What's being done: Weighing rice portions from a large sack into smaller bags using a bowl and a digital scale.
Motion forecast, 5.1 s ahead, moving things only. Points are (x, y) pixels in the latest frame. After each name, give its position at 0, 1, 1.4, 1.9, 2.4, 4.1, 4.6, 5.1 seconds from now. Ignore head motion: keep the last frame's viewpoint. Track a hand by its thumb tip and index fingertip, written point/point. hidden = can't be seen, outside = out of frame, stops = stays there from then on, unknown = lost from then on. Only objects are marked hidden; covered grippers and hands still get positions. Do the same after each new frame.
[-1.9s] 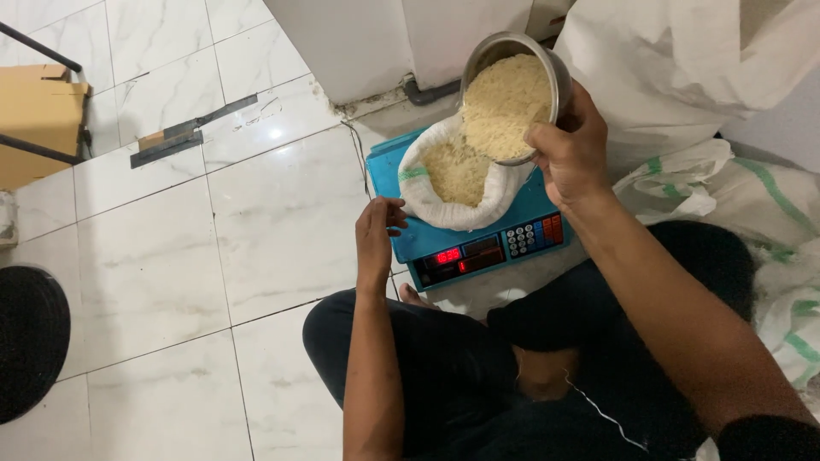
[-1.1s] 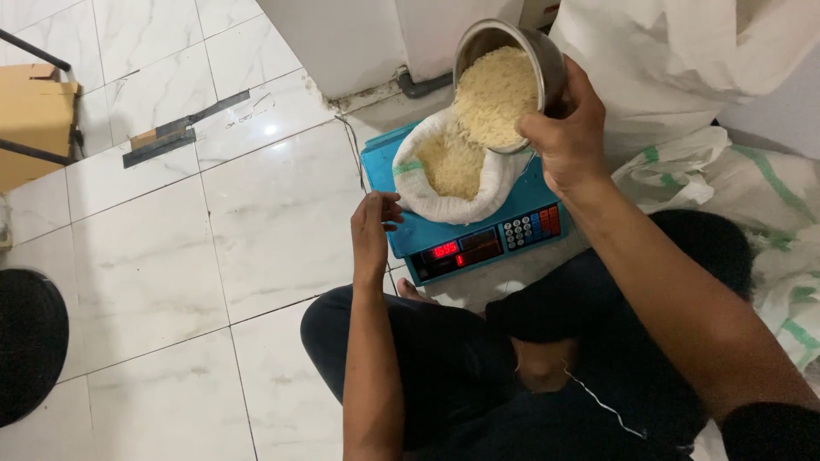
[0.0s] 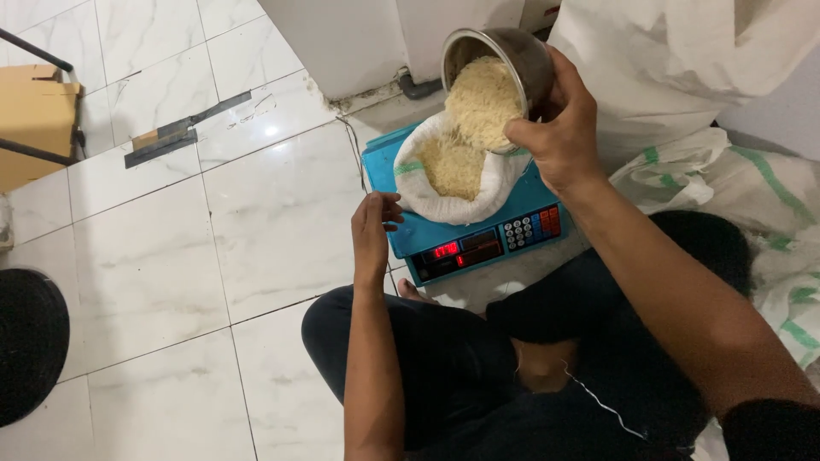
steel bowl: (498, 88) (488, 90) (488, 85) (487, 86) (479, 91) hidden hidden hidden
left hand: (374, 195)/(399, 201) (373, 196)/(399, 201) (373, 196)/(398, 202) (377, 196)/(397, 195) (398, 166)/(407, 176) (657, 144)/(691, 127) (386, 186)/(380, 175) (356, 194)/(372, 192)
right hand: (514, 132)/(533, 48) (505, 137)/(524, 47) (500, 135)/(523, 43) (484, 143)/(524, 42) (499, 101)/(504, 85) unknown

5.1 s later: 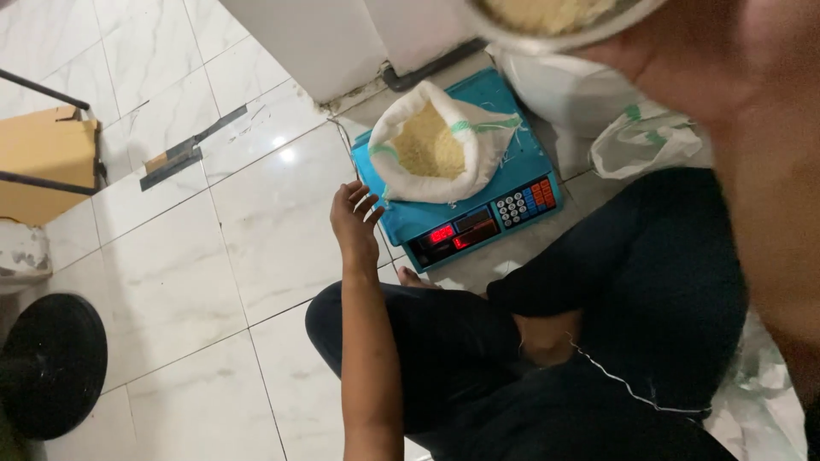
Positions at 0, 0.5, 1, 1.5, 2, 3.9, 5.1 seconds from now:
steel bowl: hidden (449, 75) (445, 75) (439, 69) (433, 65) (465, 79) (427, 102)
left hand: (342, 187)/(359, 183) (356, 189)/(376, 183) (355, 187)/(377, 184) (355, 186)/(378, 183) (355, 186)/(378, 183) (386, 184)/(393, 188) (368, 183)/(377, 183)

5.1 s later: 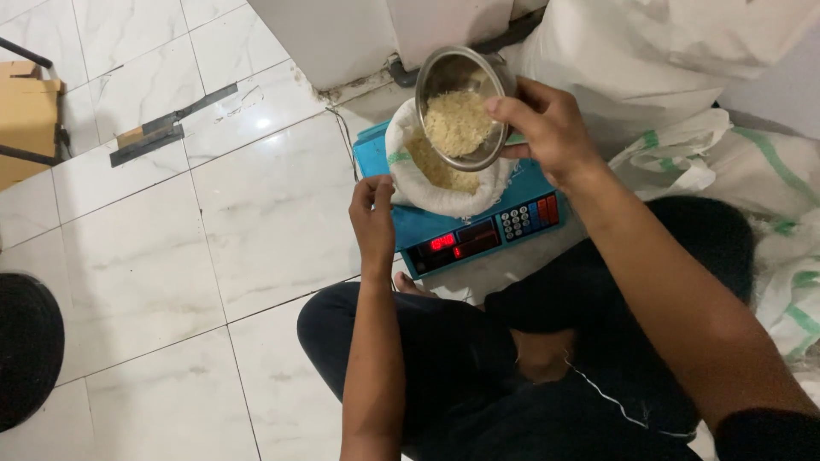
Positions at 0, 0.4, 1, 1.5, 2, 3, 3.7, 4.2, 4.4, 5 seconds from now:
steel bowl: (464, 108) (469, 98) (471, 105) (467, 105) (465, 102) (462, 104) (568, 210) outside outside outside
small white green-striped sack: (445, 166) (445, 166) (445, 166) (445, 166) (445, 166) (445, 166) (445, 166) (445, 166) (445, 166) (455, 179)
left hand: (386, 184)/(393, 185) (369, 183)/(391, 183) (370, 183)/(392, 184) (369, 184)/(391, 185) (370, 184)/(391, 185) (370, 185)/(391, 185) (370, 184)/(392, 185) (372, 191)/(389, 192) (376, 192)/(393, 193) (401, 211)/(392, 204)
right hand: (494, 108)/(485, 93) (485, 117)/(491, 68) (477, 133)/(485, 74) (474, 142)/(483, 74) (475, 140)/(488, 67) (471, 143)/(484, 68) (643, 188)/(595, 176) outside outside (562, 113)/(574, 109)

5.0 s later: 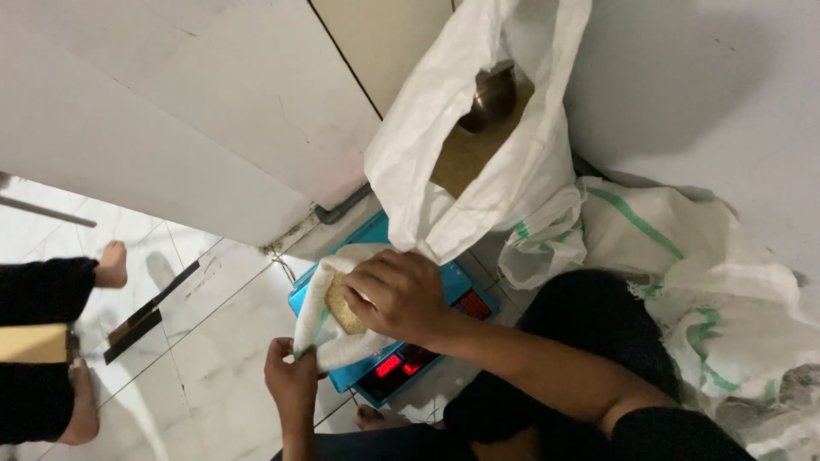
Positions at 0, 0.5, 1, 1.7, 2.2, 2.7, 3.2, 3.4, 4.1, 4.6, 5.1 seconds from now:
small white green-striped sack: (343, 311) (347, 301) (347, 322) (319, 332) (345, 324) (318, 323) (537, 391) (724, 447) outside (764, 386) (766, 401)
left hand: (308, 348)/(299, 343) (294, 345)/(279, 329) (280, 351)/(278, 334) (203, 379)/(182, 356) (238, 453)/(174, 349) (366, 331)/(350, 282) outside outside (460, 403)/(456, 380) (483, 387)/(479, 365) (469, 370)/(471, 355)
right hand: (352, 281)/(353, 281) (381, 288)/(371, 263) (368, 291)/(367, 273) (365, 283)/(373, 271) (367, 268)/(366, 252) (421, 396)/(415, 362) (547, 360)/(572, 325) outside/(745, 410) outside (760, 366)/(787, 360) outside

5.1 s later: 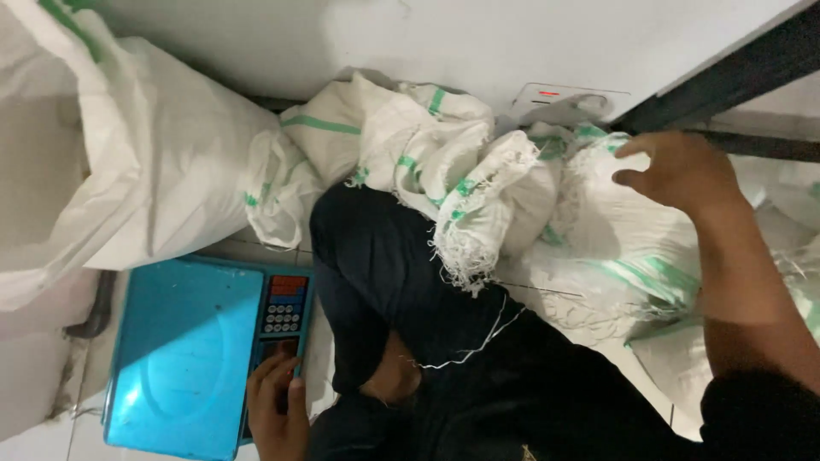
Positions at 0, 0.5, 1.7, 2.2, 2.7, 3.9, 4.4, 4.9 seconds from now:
small white green-striped sack: (634, 218) (634, 218) (712, 203) (617, 272) outside outside outside outside
left hand: (301, 383)/(296, 368) (305, 376)/(302, 358) (318, 396)/(316, 374) (357, 403)/(354, 377) outside/(287, 399) outside outside (221, 441)/(195, 455)
right hand: (615, 184)/(619, 167) (629, 196)/(626, 194) (747, 236)/(756, 217) unknown

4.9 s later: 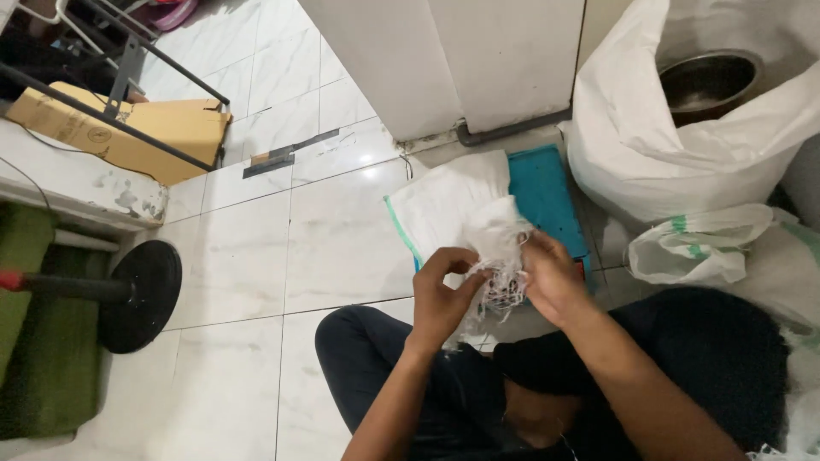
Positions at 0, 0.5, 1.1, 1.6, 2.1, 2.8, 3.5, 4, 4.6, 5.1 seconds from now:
small white green-striped sack: (461, 218) (477, 238) (477, 237) (469, 240) (461, 228) (474, 235) (485, 222) (478, 241) (485, 243) (462, 256)
left hand: (489, 274)/(477, 259) (401, 240)/(426, 244) (421, 277)/(429, 252) (418, 277)/(405, 292) (411, 272)/(416, 243) (398, 260)/(415, 256) (411, 248)/(402, 237) (408, 278)/(423, 269) (409, 265)/(413, 256) (366, 246)/(382, 235)
right hand: (521, 234)/(516, 242) (577, 200)/(566, 201) (535, 223)/(536, 213) (555, 236)/(555, 221) (555, 228)/(555, 217) (556, 218)/(562, 201) (554, 209)/(560, 205) (552, 223)/(560, 205) (554, 224)/(541, 223) (536, 254)/(524, 248)

